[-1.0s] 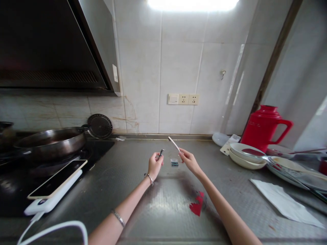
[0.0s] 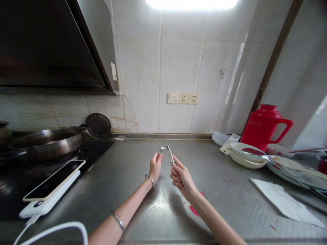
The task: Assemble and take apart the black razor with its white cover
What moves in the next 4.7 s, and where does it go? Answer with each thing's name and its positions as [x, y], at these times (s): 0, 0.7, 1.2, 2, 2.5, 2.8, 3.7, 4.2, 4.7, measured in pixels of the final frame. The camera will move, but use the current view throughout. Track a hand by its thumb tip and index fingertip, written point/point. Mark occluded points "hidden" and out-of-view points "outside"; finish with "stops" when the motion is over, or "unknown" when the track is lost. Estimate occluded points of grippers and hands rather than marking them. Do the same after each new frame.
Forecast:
black and silver razor handle: [161, 153] [161, 152] [162, 153] [164, 153] [165, 155] [165, 155] [165, 155] [163, 158] [164, 163]
white toothbrush: [172, 158] [172, 160] [174, 158] [174, 163] [176, 160] [175, 164] [174, 158] [184, 148] [177, 154]
left hand: [162, 154]/[164, 157] [162, 154]/[164, 156] [163, 154]/[165, 157] [166, 155]/[167, 157] [168, 157]/[168, 158] [169, 158]/[169, 159] [167, 156]/[168, 156] stops
right hand: [172, 165]/[171, 157] [173, 165]/[172, 158] [174, 164]/[174, 157] [174, 169]/[174, 161] [175, 168]/[175, 160] [175, 171]/[176, 163] [178, 160]/[172, 161] [185, 144]/[185, 157] [179, 152]/[183, 161]

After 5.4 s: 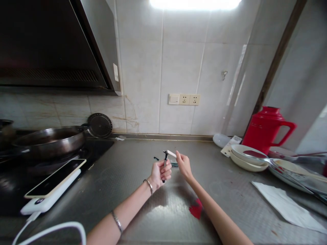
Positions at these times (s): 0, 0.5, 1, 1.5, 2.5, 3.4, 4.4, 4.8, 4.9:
white toothbrush: [175, 155] [176, 155] [183, 153] [182, 156] [180, 153] [167, 169] [165, 169] [168, 171] [167, 172]
left hand: [167, 160]/[166, 164] [167, 160]/[166, 164] [166, 154]/[167, 171] [166, 155]/[163, 171] [164, 154]/[162, 169] stops
right hand: [177, 153]/[179, 162] [179, 152]/[180, 162] [188, 148]/[192, 156] [187, 150]/[192, 157] [186, 147]/[188, 158] [168, 175]/[165, 183] [166, 173]/[166, 183] [168, 176]/[167, 185] [168, 176]/[167, 185]

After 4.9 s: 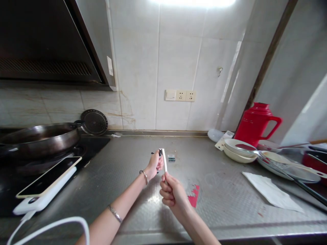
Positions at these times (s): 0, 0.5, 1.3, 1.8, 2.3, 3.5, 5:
white toothbrush: [165, 165] [168, 163] [167, 147] [169, 148] [168, 149] [167, 150] [171, 148]
right hand: [166, 169]/[165, 178] [167, 161]/[163, 165] [166, 146]/[172, 155] [170, 148]/[177, 157] [169, 149]/[177, 157] [169, 149]/[175, 157] [171, 147]/[174, 155]

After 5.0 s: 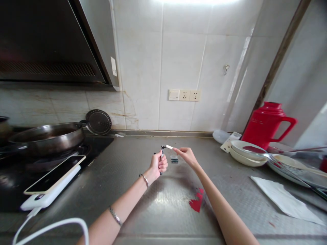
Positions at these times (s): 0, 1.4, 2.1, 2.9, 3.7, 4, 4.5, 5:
white toothbrush: [174, 149] [171, 169] [169, 173] stops
dark razor blade cartridge: [174, 160] [174, 160] [174, 160] [173, 160] [173, 155] [170, 155] [169, 149] [168, 147]
left hand: [162, 149]/[162, 161] [160, 148]/[161, 159] [161, 148]/[161, 159] [163, 150]/[161, 159] [161, 149]/[161, 159] [158, 148]/[160, 157] [169, 153]/[169, 156] [172, 158]/[172, 160]
right hand: [174, 149]/[177, 157] [171, 162]/[172, 166] [176, 157]/[178, 161] [175, 158]/[175, 161] [176, 155]/[174, 156] [174, 155]/[170, 155] [173, 149]/[172, 149] [173, 148]/[171, 147]

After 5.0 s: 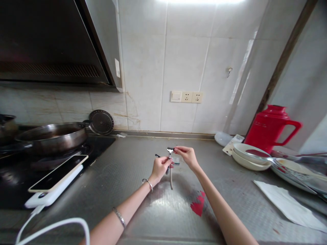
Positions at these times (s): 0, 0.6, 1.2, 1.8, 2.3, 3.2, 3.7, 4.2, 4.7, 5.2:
black and silver razor handle: [169, 159] [169, 160] [169, 161] [169, 161] [161, 157] [167, 167] stops
dark razor blade cartridge: [171, 148] [169, 150] [170, 150] [169, 150] [163, 143] [166, 156] [165, 160] stops
left hand: [173, 159]/[173, 162] [174, 161]/[173, 164] [174, 161]/[174, 164] [174, 160]/[174, 164] [164, 150]/[164, 150] [154, 152]/[155, 149] [154, 151]/[154, 149] [158, 158]/[155, 158] [162, 156]/[158, 157] [164, 149]/[163, 153]
right hand: [175, 149]/[173, 149] [174, 150]/[172, 150] [174, 150]/[172, 150] [174, 150]/[173, 150] [174, 149]/[174, 154] [168, 168]/[172, 172] [167, 168]/[169, 170] [179, 152]/[182, 157] [180, 152]/[182, 157] [178, 153]/[177, 153]

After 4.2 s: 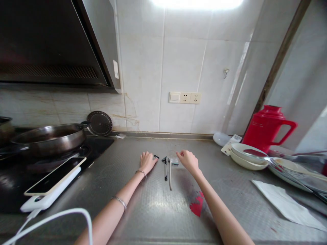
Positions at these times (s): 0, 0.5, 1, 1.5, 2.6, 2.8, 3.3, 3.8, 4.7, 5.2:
black and silver razor handle: [166, 169] [166, 169] [166, 169] [166, 169] [166, 169] [166, 169] [166, 169] [166, 165] [176, 159] [212, 169]
dark razor blade cartridge: [164, 160] [164, 160] [164, 160] [164, 160] [164, 160] [164, 160] [164, 160] [164, 160] [175, 147] [207, 158]
dark razor blade cartridge: [157, 157] [157, 157] [161, 157] [166, 158] [177, 156] [175, 160] stops
left hand: [157, 159]/[154, 159] [161, 157]/[157, 158] [163, 150]/[162, 154] [166, 156]/[166, 160] [166, 159]/[163, 164] [166, 164]/[162, 168] [168, 167]/[163, 173] [168, 170]/[165, 171] [173, 162]/[170, 164] [172, 172]/[169, 174]
right hand: [178, 153]/[180, 158] [179, 152]/[181, 158] [177, 154]/[176, 154] [168, 159]/[164, 155] [181, 155]/[180, 155] [179, 159]/[178, 159] [177, 160]/[177, 161] [178, 156]/[176, 155] [176, 153]/[176, 154] [211, 163]/[211, 167]

